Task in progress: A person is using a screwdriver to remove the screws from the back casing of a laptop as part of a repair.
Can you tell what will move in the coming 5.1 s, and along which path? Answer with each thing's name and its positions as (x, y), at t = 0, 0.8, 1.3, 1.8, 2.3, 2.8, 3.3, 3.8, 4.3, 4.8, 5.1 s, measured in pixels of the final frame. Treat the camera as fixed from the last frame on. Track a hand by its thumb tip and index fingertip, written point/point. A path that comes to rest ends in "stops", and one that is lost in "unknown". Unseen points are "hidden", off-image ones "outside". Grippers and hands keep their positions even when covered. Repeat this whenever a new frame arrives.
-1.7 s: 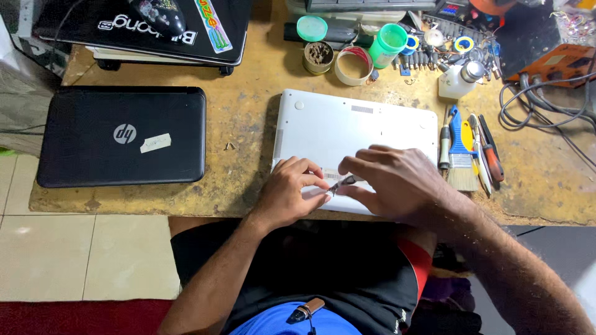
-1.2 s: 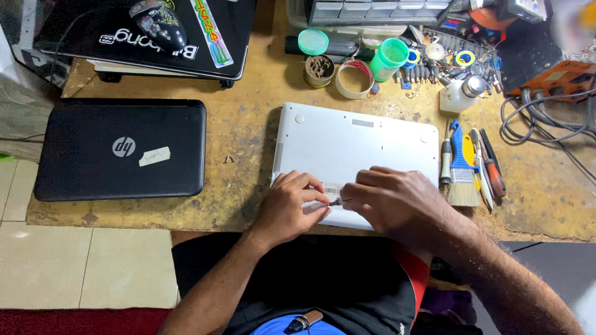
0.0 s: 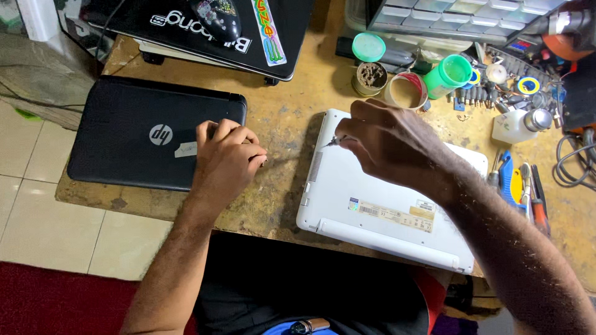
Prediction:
small silver screwdriver: (341, 140) (333, 138) (329, 138) (331, 136) (331, 129) (344, 127) (346, 125) (346, 128) (345, 131) (359, 100) (357, 102)
left hand: (265, 159)/(259, 161) (346, 142)/(351, 138) (346, 144)/(340, 131) (355, 144)/(338, 133) (338, 161)/(329, 129) (327, 156)/(326, 140) (328, 154)/(326, 141) (330, 152)/(326, 142) (329, 151)/(325, 143) (302, 135)/(306, 132) (266, 152)/(264, 155)
right hand: (344, 147)/(344, 142) (338, 127)/(356, 124) (340, 127)/(350, 130) (338, 129)/(348, 118) (345, 120)/(342, 116) (348, 129)/(339, 118) (347, 129)/(334, 115) (354, 133)/(337, 110) (349, 130)/(340, 118) (372, 93)/(366, 97) (367, 92)/(366, 93)

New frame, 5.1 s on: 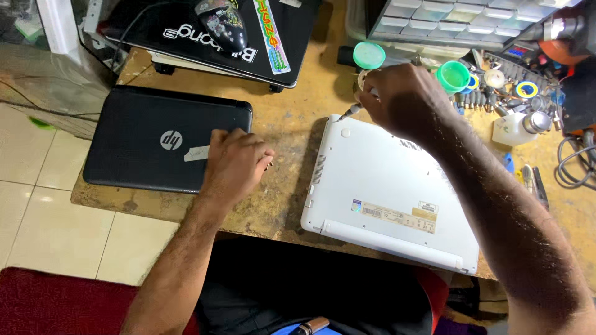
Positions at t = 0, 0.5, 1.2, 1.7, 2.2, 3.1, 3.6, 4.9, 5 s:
small silver screwdriver: (358, 106) (351, 107) (349, 105) (356, 92) (358, 94) (354, 104) (359, 97) (393, 106) (395, 106)
left hand: (271, 155)/(269, 158) (284, 144)/(292, 139) (355, 109)/(348, 104) (353, 103)/(339, 109) (353, 106)/(355, 106) (337, 129)/(335, 115) (338, 125)/(337, 116) (348, 122)/(347, 117) (335, 119)/(337, 112)
right hand: (367, 96)/(366, 97) (352, 88)/(370, 97) (343, 91)/(351, 71) (342, 108)/(354, 83) (352, 105)/(357, 91) (358, 93)/(355, 88) (356, 97)/(356, 94) (403, 102)/(400, 97) (404, 101)/(402, 98)

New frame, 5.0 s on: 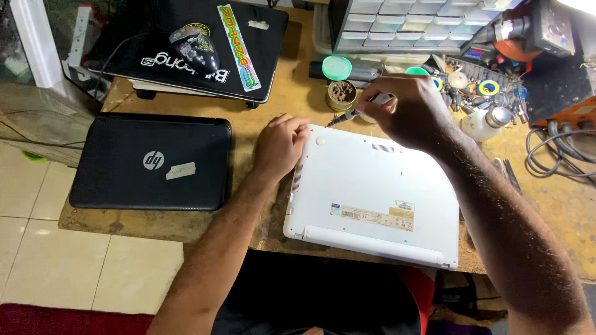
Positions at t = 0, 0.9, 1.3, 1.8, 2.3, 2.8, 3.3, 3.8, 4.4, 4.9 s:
small silver screwdriver: (356, 112) (387, 127) (380, 129) (376, 131) (378, 131) (380, 129) (384, 124) (374, 129) (388, 125) (386, 127)
left hand: (308, 128)/(311, 122) (305, 130)/(305, 133) (305, 131)/(303, 130) (318, 128)/(310, 128) (257, 162)/(250, 167) (261, 158)/(257, 166) (386, 132)/(390, 117) (382, 134)/(377, 134) (366, 145)/(365, 138) (364, 149)/(365, 140)
right hand: (362, 107)/(361, 103) (397, 121)/(396, 121) (387, 121)/(389, 120) (370, 115)/(386, 114) (376, 119)/(384, 120) (389, 111)/(386, 115) (385, 122)/(383, 106) (377, 126)/(379, 112) (400, 121)/(376, 110) (392, 126)/(382, 121)

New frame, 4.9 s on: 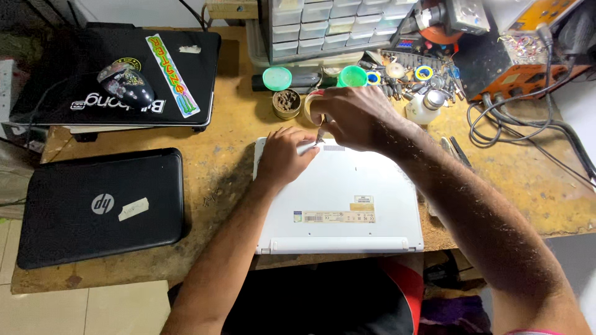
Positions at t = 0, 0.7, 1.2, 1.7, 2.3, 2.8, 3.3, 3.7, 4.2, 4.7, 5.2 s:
small silver screwdriver: (322, 128) (369, 134) (368, 136) (362, 136) (362, 127) (366, 122) (369, 126) (370, 132) (369, 125) (361, 130) (375, 123)
tiny metal screw: (316, 145) (295, 153) (221, 192) hidden hidden hidden hidden hidden hidden hidden hidden
left hand: (315, 151)/(314, 142) (293, 152)/(287, 155) (222, 196)/(220, 192) (222, 196)/(221, 189) (371, 138)/(364, 119) (364, 135)/(366, 122) (369, 140)/(358, 122) (359, 157)/(357, 141) (373, 132)/(369, 122) (372, 137)/(364, 126) (350, 150)/(353, 142)
right hand: (327, 126)/(318, 123) (375, 122)/(376, 126) (375, 122)/(383, 127) (359, 121)/(379, 122) (367, 124)/(362, 116) (377, 126)/(363, 106) (377, 126)/(368, 121) (377, 115)/(369, 116) (381, 120)/(355, 107) (364, 119)/(363, 117) (375, 126)/(368, 114)

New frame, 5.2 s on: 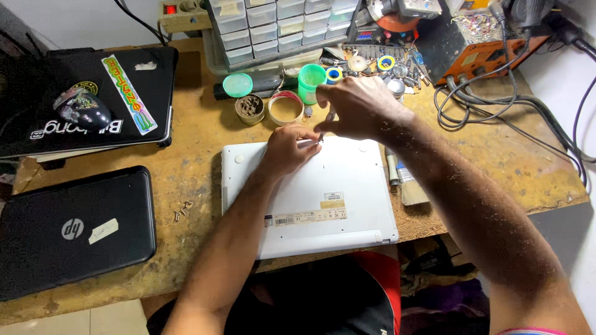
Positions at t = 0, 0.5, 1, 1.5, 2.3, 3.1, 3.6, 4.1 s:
small silver screwdriver: (329, 118) (329, 116) (333, 120) (332, 127) (387, 124) (383, 122) (386, 126) (396, 119)
tiny metal screw: hidden hidden (321, 139) (321, 140) (322, 134) (265, 149) (191, 200) (187, 202)
left hand: (316, 147)/(318, 139) (317, 145)/(319, 139) (317, 144)/(320, 140) (318, 144)/(321, 140) (326, 134)/(320, 134) (269, 155)/(264, 148) (188, 202)/(190, 199) (185, 203)/(190, 211)
right hand: (328, 121)/(321, 109) (337, 120)/(322, 108) (329, 131)/(323, 111) (334, 123)/(329, 116) (395, 113)/(396, 111) (387, 120)/(380, 110) (378, 117)/(396, 114) (410, 124)/(388, 111)

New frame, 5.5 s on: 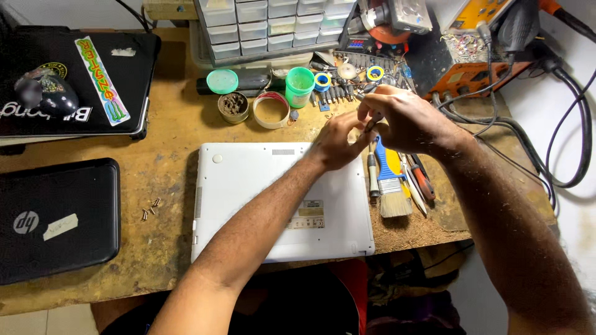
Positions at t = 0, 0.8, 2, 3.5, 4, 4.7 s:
small silver screwdriver: (372, 122) (369, 130) (379, 136) (378, 165) (376, 165) (373, 163)
tiny metal screw: hidden hidden (359, 145) (361, 144) (271, 149) (162, 196)
left hand: (382, 134)/(374, 127) (357, 154)/(355, 144) (357, 150)/(356, 146) (360, 146)/(356, 143) (270, 153)/(269, 148) (160, 200)/(162, 197)
right hand: (368, 124)/(367, 115) (372, 127)/(366, 115) (382, 132)/(385, 131) (383, 152)/(397, 159) (376, 160)/(393, 167) (362, 160)/(375, 140)

